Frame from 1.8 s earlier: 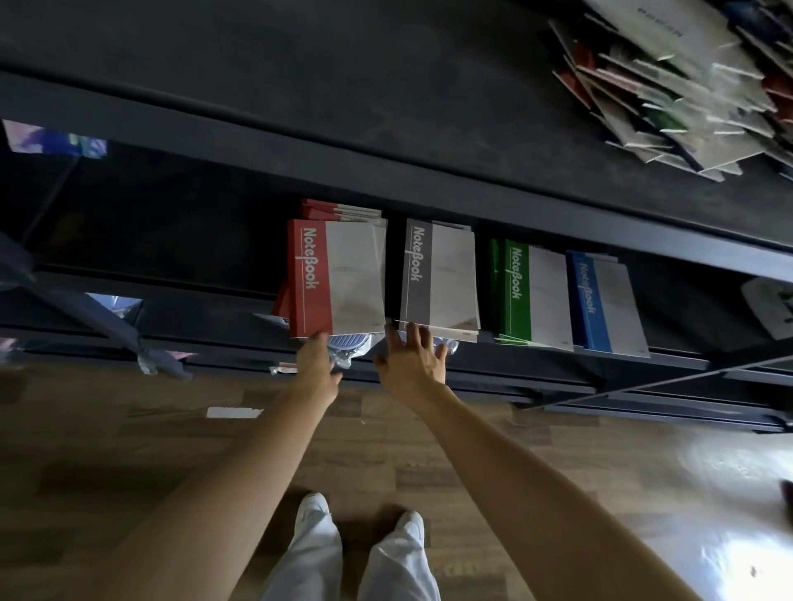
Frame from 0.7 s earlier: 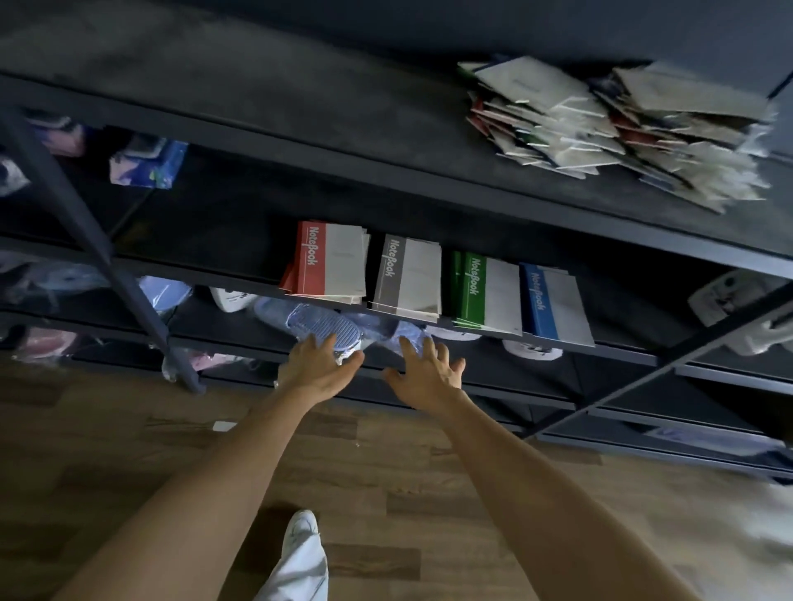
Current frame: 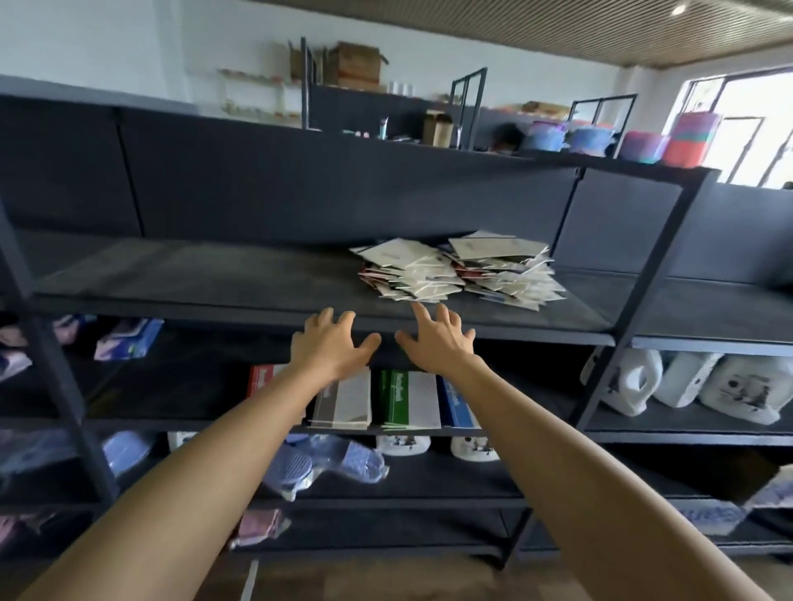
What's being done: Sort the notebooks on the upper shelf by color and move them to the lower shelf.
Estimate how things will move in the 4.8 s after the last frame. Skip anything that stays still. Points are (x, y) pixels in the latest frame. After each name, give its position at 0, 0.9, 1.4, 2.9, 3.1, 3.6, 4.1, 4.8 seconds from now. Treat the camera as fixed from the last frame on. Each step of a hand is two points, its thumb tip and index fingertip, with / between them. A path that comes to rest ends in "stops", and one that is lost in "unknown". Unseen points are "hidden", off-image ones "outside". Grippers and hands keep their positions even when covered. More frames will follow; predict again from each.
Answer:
blue and white notebook: (399, 253) (393, 249) (389, 216) (336, 217) (341, 212) (308, 213) hidden hidden
green and white notebook: hidden hidden (381, 245) (352, 258) (347, 256) (333, 250) (312, 269) (308, 270)
blue and white notebook: hidden hidden hidden (412, 252) (412, 252) (408, 241) (330, 249) (331, 249)
left hand: (376, 332)/(350, 308) (339, 261)/(329, 254) (361, 243)/(346, 223) (335, 234)/(339, 239) (337, 253)/(338, 249) (319, 246)/(320, 245) stops
right hand: (396, 330)/(414, 300) (393, 267)/(400, 257) (401, 211)/(399, 220) (383, 235)/(381, 232) (384, 222)/(389, 223) (394, 243)/(394, 241) (357, 241)/(366, 245) (372, 243)/(374, 244)

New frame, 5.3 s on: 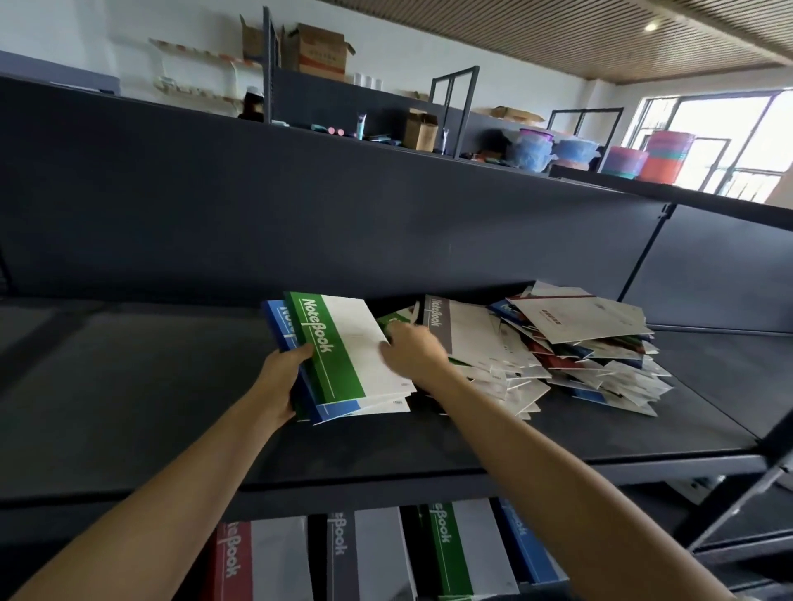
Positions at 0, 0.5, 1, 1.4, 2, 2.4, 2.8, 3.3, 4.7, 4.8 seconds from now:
blue and white notebook: (325, 403) (320, 414) (288, 342) (297, 370) outside outside outside outside outside outside
green and white notebook: (347, 347) (325, 350) (285, 341) (341, 426) outside outside outside outside (498, 561) (500, 558)
gray and white notebook: (468, 330) (466, 329) (354, 356) (379, 384) outside outside outside (372, 549) (378, 530) (378, 530)
left hand: (316, 346)/(321, 346) (310, 355)/(315, 357) (320, 363)/(331, 361) (333, 392)/(329, 385) outside outside outside outside outside outside
right hand: (384, 339)/(389, 338) (425, 340)/(431, 336) (330, 390)/(332, 386) (406, 415)/(410, 426) outside outside outside outside/(402, 589) (531, 591)/(529, 583) (537, 582)/(532, 578)

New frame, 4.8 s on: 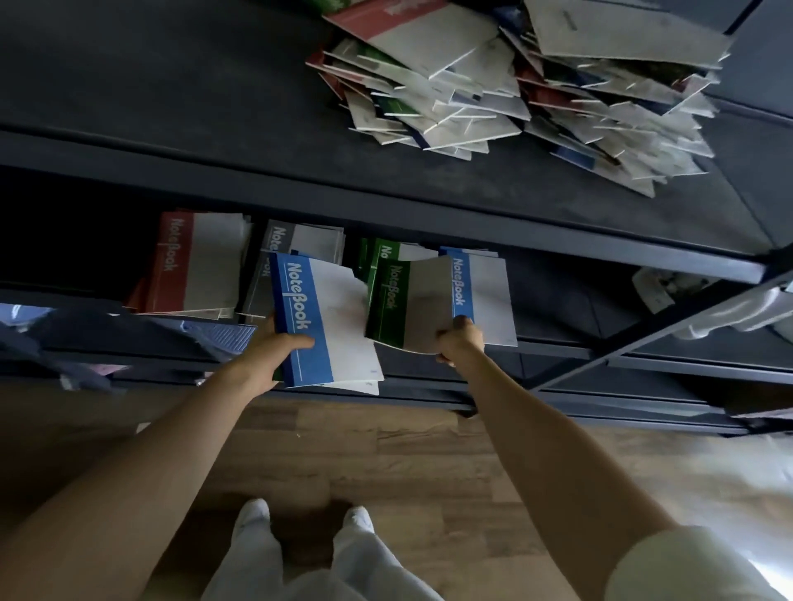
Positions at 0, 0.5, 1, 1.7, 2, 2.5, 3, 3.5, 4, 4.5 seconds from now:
blue and white notebook: hidden hidden hidden hidden hidden hidden hidden (335, 320) (310, 324) (307, 319)
green and white notebook: hidden hidden hidden (408, 337) (423, 338) (422, 338) (406, 330) (381, 315) (397, 296) (398, 294)
blue and white notebook: (327, 320) (318, 320) (328, 320) (457, 324) (493, 315) (488, 297) (479, 287) stops
green and white notebook: (410, 304) (405, 286) (409, 261) (409, 261) (409, 261) (409, 261) (409, 261) (409, 261) (409, 261) hidden
left hand: (317, 343)/(301, 319) (310, 347)/(295, 320) (320, 344)/(306, 320) (416, 356)/(397, 318) (424, 363)/(410, 327) (428, 363)/(412, 331) (415, 359)/(390, 324) (342, 346)/(323, 313) (290, 352)/(282, 324) (285, 339)/(277, 314)
right hand: (445, 333)/(446, 330) (435, 326)/(437, 320) (365, 355)/(380, 355) (499, 370)/(495, 365) (526, 354)/(521, 345) (513, 345)/(514, 341) (446, 363)/(448, 356) (421, 361)/(420, 344) (430, 337)/(426, 331) (430, 344)/(428, 340)

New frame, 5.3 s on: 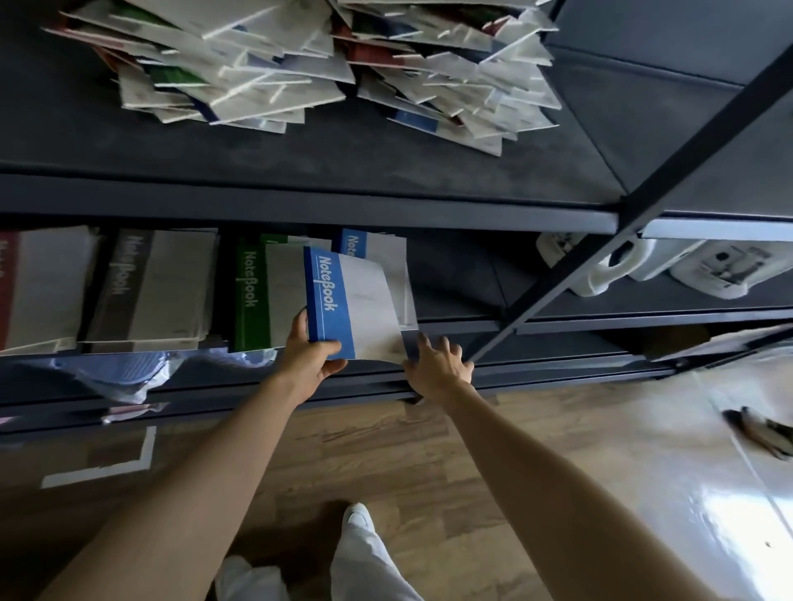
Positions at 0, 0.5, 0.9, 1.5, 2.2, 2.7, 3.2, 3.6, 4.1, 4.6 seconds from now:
blue and white notebook: (354, 306) (375, 283) (377, 281) (359, 300) stops
red and white notebook: (204, 10) (204, 10) (204, 10) (204, 10) (204, 10) (204, 10) (204, 10) outside outside outside
left hand: (343, 347)/(322, 306) (365, 320)/(334, 297) (375, 322)/(339, 300) (341, 387)/(305, 355) (33, 362)/outside outside (18, 8)/outside outside outside outside
right hand: (405, 358)/(421, 331) (430, 355)/(435, 327) (414, 356)/(418, 328) (366, 401)/(387, 361) (138, 337)/(216, 233) (23, 87)/(100, 34) outside outside outside outside

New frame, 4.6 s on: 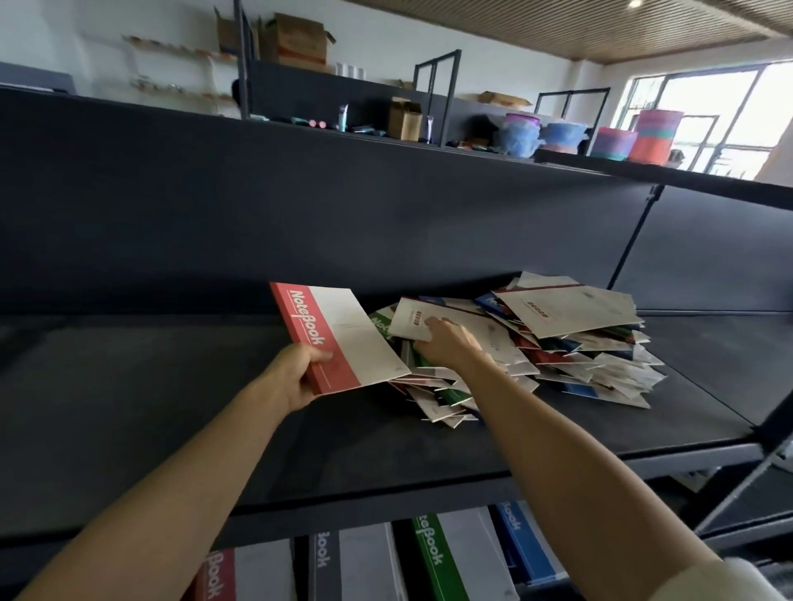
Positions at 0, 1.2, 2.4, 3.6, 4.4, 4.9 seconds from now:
red and white notebook: (339, 338) (296, 331) hidden hidden hidden hidden
red and white notebook: (456, 331) (361, 349) (343, 400) (311, 418) (274, 460) (259, 515)
blue and white notebook: hidden (476, 330) (339, 349) (242, 346) (231, 363) (205, 365)
green and white notebook: hidden (418, 344) (455, 336) (309, 359) (288, 430) (253, 463)
gray and white notebook: hidden hidden hidden (453, 337) (309, 360) (310, 370)
left hand: (334, 359)/(332, 346) (340, 349)/(335, 340) (323, 352)/(317, 346) (283, 362)/(285, 355) (274, 377)/(280, 369) (242, 394)/(259, 398)
right hand: (418, 343)/(426, 324) (416, 326)/(421, 309) (422, 362)/(427, 352) (401, 350)/(402, 348) (344, 381)/(358, 388) (347, 432)/(351, 428)

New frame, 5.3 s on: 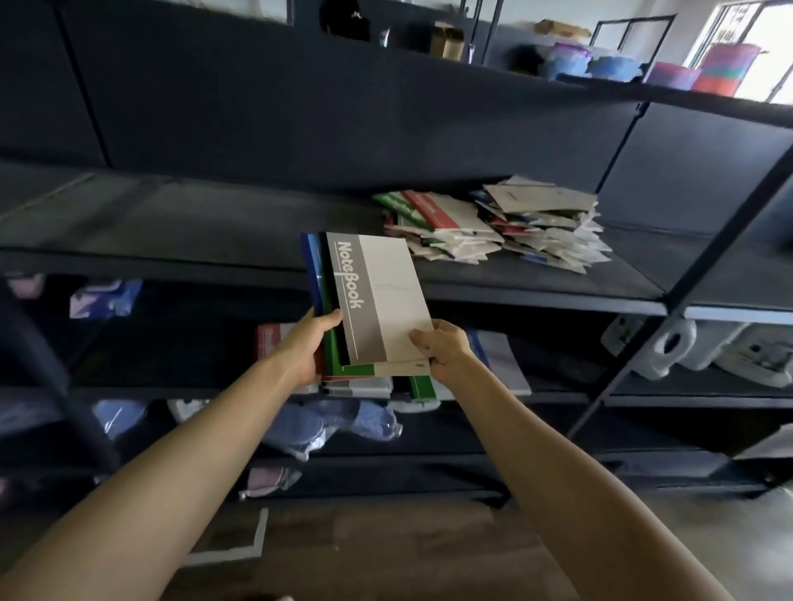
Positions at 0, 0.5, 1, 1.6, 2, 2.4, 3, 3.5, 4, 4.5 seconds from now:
red and white notebook: (341, 378) (357, 548) (301, 490) (258, 438) (274, 428) (320, 415) (406, 411) (402, 415) (431, 424) (451, 391)
blue and white notebook: (313, 275) (314, 437) (274, 400) (243, 362) (259, 353) (300, 346) (390, 368) (388, 372) (416, 381) (478, 380)
green and white notebook: (339, 357) (341, 546) (276, 400) (256, 336) (271, 325) (320, 326) (447, 340) (467, 338) (490, 313) (490, 313)
gray and white notebook: (379, 299) (377, 454) (348, 414) (362, 366) (361, 343) stops
left hand: (345, 313)/(343, 302) (342, 483)/(347, 479) (290, 429)/(291, 426) (254, 390)/(258, 396) (276, 383)/(276, 385) (316, 368)/(317, 372) (395, 383)/(383, 377) (389, 387)/(373, 378) (418, 397)/(405, 383) (464, 386)/(452, 380)
right hand: (407, 339)/(411, 331) (405, 500)/(410, 489) (374, 440)/(380, 441) (379, 396)/(383, 395) (362, 386)/(363, 397) (367, 400)/(369, 399) (455, 395)/(461, 391) (461, 385)/(469, 379) (443, 409)/(451, 414) (509, 410)/(505, 408)

